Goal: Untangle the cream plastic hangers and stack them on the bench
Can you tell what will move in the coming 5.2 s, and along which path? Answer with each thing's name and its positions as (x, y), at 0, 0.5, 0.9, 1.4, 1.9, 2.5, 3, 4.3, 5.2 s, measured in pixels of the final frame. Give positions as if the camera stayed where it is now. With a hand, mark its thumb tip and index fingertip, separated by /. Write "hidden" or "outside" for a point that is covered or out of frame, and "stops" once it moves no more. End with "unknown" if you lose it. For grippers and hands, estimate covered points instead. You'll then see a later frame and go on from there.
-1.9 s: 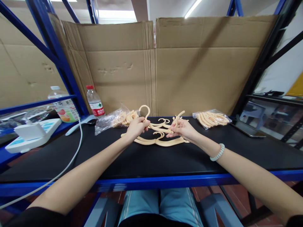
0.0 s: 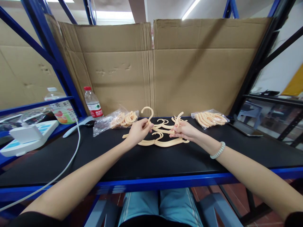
cream plastic hanger: (150, 124) (149, 125) (149, 125) (150, 123) (151, 124) (143, 123) (146, 124) (156, 143) (157, 144)
small cream plastic hook piece: (178, 117) (179, 116) (180, 117) (179, 118) (180, 116) (184, 116) hidden hidden (185, 132)
left hand: (153, 125)/(151, 129) (153, 124)/(149, 129) (153, 124)/(149, 129) (152, 124)/(149, 129) (153, 124)/(150, 129) (148, 120)/(146, 125) (152, 123)/(149, 127) (152, 148)/(149, 145) (148, 130)/(151, 126)
right hand: (172, 130)/(176, 127) (170, 129)/(174, 126) (171, 128)/(175, 126) (173, 130)/(176, 128) (171, 127)/(177, 125) (175, 128)/(175, 122) (170, 130)/(168, 126) (179, 149)/(180, 145) (184, 122)/(182, 122)

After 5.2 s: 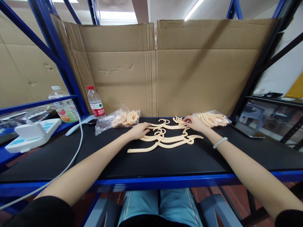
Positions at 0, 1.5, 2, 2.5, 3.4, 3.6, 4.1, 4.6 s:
cream plastic hanger: (163, 125) (156, 109) (159, 113) stops
small cream plastic hook piece: (186, 121) (194, 111) (181, 112) (192, 109) (186, 111) (188, 113) (189, 112) (188, 110)
left hand: (149, 130)/(152, 125) (146, 122)/(147, 120) (146, 125)/(149, 123) (145, 126)/(148, 123) (143, 124)/(146, 122) stops
right hand: (186, 123)/(183, 122) (192, 109)/(193, 112) (183, 121)/(184, 115) (183, 118)/(185, 117) (178, 124)/(179, 121) (179, 125)/(179, 122) (180, 123)/(181, 120) (180, 120)/(181, 121)

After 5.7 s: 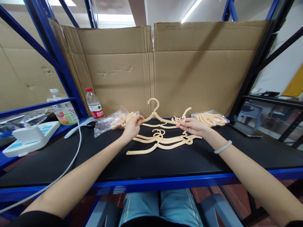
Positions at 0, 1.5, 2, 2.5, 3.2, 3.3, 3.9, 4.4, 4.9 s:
cream plastic hanger: (154, 113) (155, 115) (154, 115) (156, 114) (139, 126) (138, 125) (137, 127) (140, 127) (142, 128)
small cream plastic hook piece: (186, 112) (185, 113) (187, 110) (183, 112) (170, 126) (169, 127) (181, 120) (177, 127) (177, 126)
left hand: (140, 124)/(144, 121) (139, 124)/(144, 122) (139, 125)/(144, 122) (143, 124)/(146, 122) (166, 133)/(167, 131) (164, 132)/(165, 130) (162, 133)/(163, 130) (166, 136)/(164, 133) (166, 138)/(166, 134)
right hand: (179, 124)/(179, 122) (179, 124)/(179, 123) (180, 120)/(182, 120) (175, 124)/(177, 124) (165, 135)/(165, 136) (166, 134)/(165, 135) (171, 130)/(172, 128) (172, 134)/(173, 135) (171, 135)/(173, 135)

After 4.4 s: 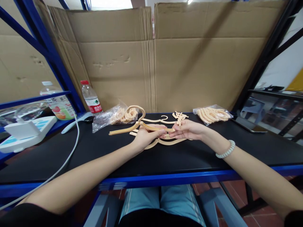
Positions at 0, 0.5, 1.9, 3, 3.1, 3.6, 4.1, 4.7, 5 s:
cream plastic hanger: (140, 122) (142, 123) (134, 118) (155, 135) stops
small cream plastic hook piece: (179, 122) (179, 121) (180, 111) hidden hidden hidden hidden hidden hidden
left hand: (167, 132)/(165, 128) (167, 133)/(167, 130) (161, 123)/(160, 123) (173, 153)/(173, 133) (170, 153)/(166, 128) (158, 142)/(153, 134) (154, 143)/(149, 139) (152, 152)/(147, 146) (152, 146)/(149, 144)
right hand: (174, 129)/(174, 130) (173, 130)/(175, 130) (179, 113)/(177, 112) (180, 141)/(182, 144) (182, 143)/(182, 145) (183, 142)/(181, 140) (185, 142)/(184, 141) (182, 137)/(179, 136) (164, 150)/(160, 130)

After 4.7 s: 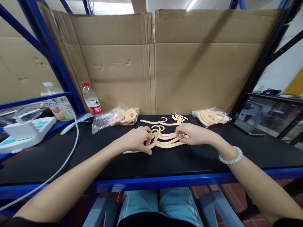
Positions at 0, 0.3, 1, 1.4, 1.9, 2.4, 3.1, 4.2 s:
cream plastic hanger: (156, 143) (156, 143) (157, 140) (157, 137) (156, 136) (157, 138) stops
left hand: (151, 154)/(146, 147) (151, 148)/(148, 146) (156, 148)/(148, 137) (158, 142)/(150, 135) (152, 139)/(150, 134) (154, 143)/(150, 139) (152, 149)/(151, 146) (155, 142)/(152, 128)
right hand: (181, 139)/(178, 138) (163, 152)/(159, 132) (166, 146)/(161, 132) (167, 142)/(161, 133) (167, 140)/(163, 136) (171, 144)/(171, 140) (177, 147)/(179, 143) (170, 137)/(167, 128)

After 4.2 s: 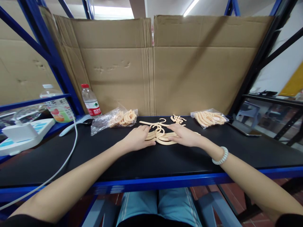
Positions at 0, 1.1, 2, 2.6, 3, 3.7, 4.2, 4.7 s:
cream plastic hanger: (160, 123) (159, 123) (154, 114) (153, 127) (153, 127) (153, 128) (152, 127) (146, 122)
small cream plastic hook piece: hidden hidden (185, 115) (186, 118) (183, 120) (180, 121) (182, 116) (188, 116)
left hand: (154, 143)/(151, 129) (153, 124)/(153, 123) (148, 123)/(151, 121) (152, 132)/(148, 136) (152, 132)/(147, 136) (152, 132)/(147, 137) (151, 131)/(146, 136) (148, 127)/(146, 130)

